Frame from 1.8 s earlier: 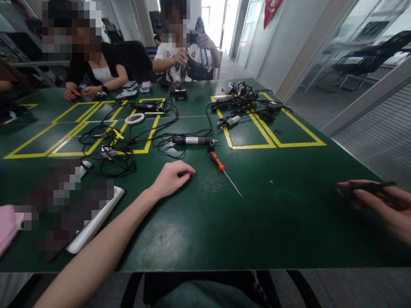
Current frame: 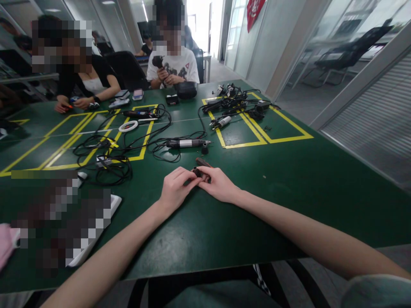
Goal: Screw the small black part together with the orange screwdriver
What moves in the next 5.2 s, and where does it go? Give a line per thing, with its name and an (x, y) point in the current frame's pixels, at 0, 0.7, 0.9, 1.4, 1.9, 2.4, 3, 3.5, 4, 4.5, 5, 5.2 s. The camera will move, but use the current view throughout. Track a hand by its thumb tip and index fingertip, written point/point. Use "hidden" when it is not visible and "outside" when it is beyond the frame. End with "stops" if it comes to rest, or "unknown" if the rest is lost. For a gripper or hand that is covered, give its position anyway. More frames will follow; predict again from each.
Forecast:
orange and black screwdriver: (205, 163) (205, 163) (205, 163) (205, 163) (205, 163) (206, 165) (195, 139) (195, 143) (190, 151) (193, 150) (193, 154) (193, 155)
left hand: (200, 177)/(196, 181) (199, 178)/(193, 183) (198, 178)/(196, 182) (197, 178)/(192, 182) (201, 180)/(197, 172) (203, 182)/(201, 175) (203, 181)/(204, 178) stops
right hand: (196, 182)/(191, 178) (195, 184)/(195, 178) (194, 184)/(195, 178) (192, 184)/(194, 179) (191, 184)/(194, 182) (205, 171)/(205, 161) (196, 135)/(189, 103) (198, 147)/(184, 116) (194, 153)/(178, 129) (190, 154)/(178, 134) (185, 150)/(181, 141) (189, 146)/(175, 139)

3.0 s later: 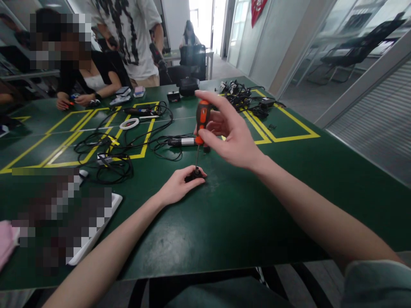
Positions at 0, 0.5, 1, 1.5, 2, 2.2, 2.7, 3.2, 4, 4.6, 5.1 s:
orange and black screwdriver: (200, 137) (200, 142) (195, 150) (197, 150) (198, 153) (198, 154) (202, 154) (197, 153) (193, 149) (193, 149) (194, 155)
left hand: (205, 180)/(206, 177) (205, 181)/(205, 178) (206, 181)/(204, 179) (205, 181)/(205, 177) (205, 182)/(205, 178) (205, 183)/(204, 179) (205, 183)/(204, 177) (201, 185)/(205, 176) (203, 182)/(203, 177) (202, 185)/(199, 180) (200, 187)/(201, 181)
right hand: (199, 133)/(192, 99) (201, 145)/(187, 112) (196, 152)/(180, 126) (193, 153)/(181, 132) (187, 149)/(183, 139) (192, 144)/(178, 137) (183, 153)/(176, 142) (183, 151)/(174, 139) (188, 150)/(175, 139) (186, 152)/(175, 141) (183, 153)/(171, 144)

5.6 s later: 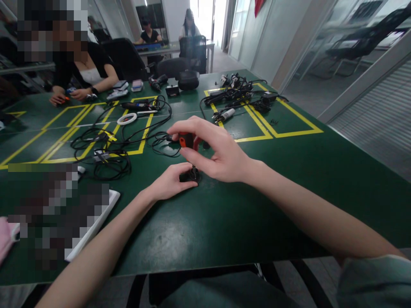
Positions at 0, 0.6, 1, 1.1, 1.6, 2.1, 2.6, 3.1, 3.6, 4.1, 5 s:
left hand: (198, 183)/(199, 177) (192, 179)/(200, 178) (192, 180)/(201, 177) (196, 181)/(201, 176) (194, 182)/(197, 176) (185, 184)/(193, 176) (181, 175)/(183, 175) (181, 170)/(185, 168) (179, 172)/(182, 175) (179, 169)/(181, 170) (186, 169)/(189, 167)
right hand: (184, 148)/(167, 136) (186, 146)/(169, 137) (188, 145)/(167, 136) (185, 147)/(168, 136) (183, 148)/(165, 138) (178, 154)/(168, 142) (172, 162)/(171, 142) (173, 158)/(169, 140) (176, 155)/(169, 138) (176, 155)/(168, 138) (179, 150)/(166, 136)

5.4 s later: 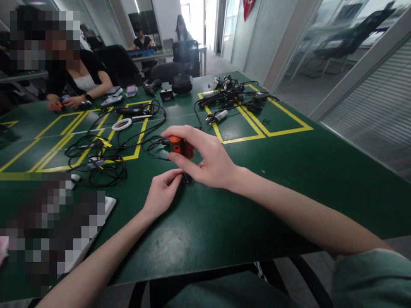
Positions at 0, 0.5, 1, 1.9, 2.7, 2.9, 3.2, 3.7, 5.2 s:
left hand: (182, 175)/(188, 175) (187, 181)/(193, 173) (195, 184)/(195, 174) (195, 185)/(191, 174) (197, 186)/(190, 178) (197, 185)/(190, 176) (197, 184)/(193, 174) (198, 185)/(197, 175) (199, 184)/(197, 182)
right hand: (169, 155)/(159, 140) (169, 154)/(161, 139) (172, 152)/(163, 137) (175, 152)/(162, 138) (177, 152)/(165, 138) (177, 153)/(165, 139) (176, 154)/(164, 141) (178, 151)/(166, 136) (171, 154)/(169, 149)

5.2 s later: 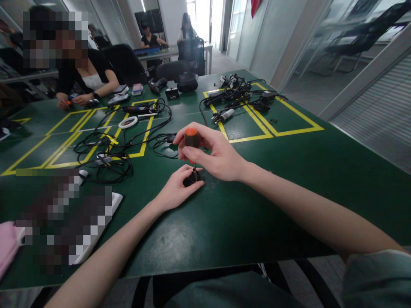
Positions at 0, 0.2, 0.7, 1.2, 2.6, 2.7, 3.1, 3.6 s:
left hand: (204, 182)/(202, 181) (204, 182)/(203, 179) (200, 179)/(196, 172) (189, 169)/(198, 172) stops
right hand: (179, 152)/(176, 147) (178, 152)/(174, 147) (180, 149)/(168, 127) (178, 151)/(166, 132) (181, 148)/(167, 130) (182, 148)/(167, 125) (180, 150)/(169, 131) (180, 146)/(169, 133)

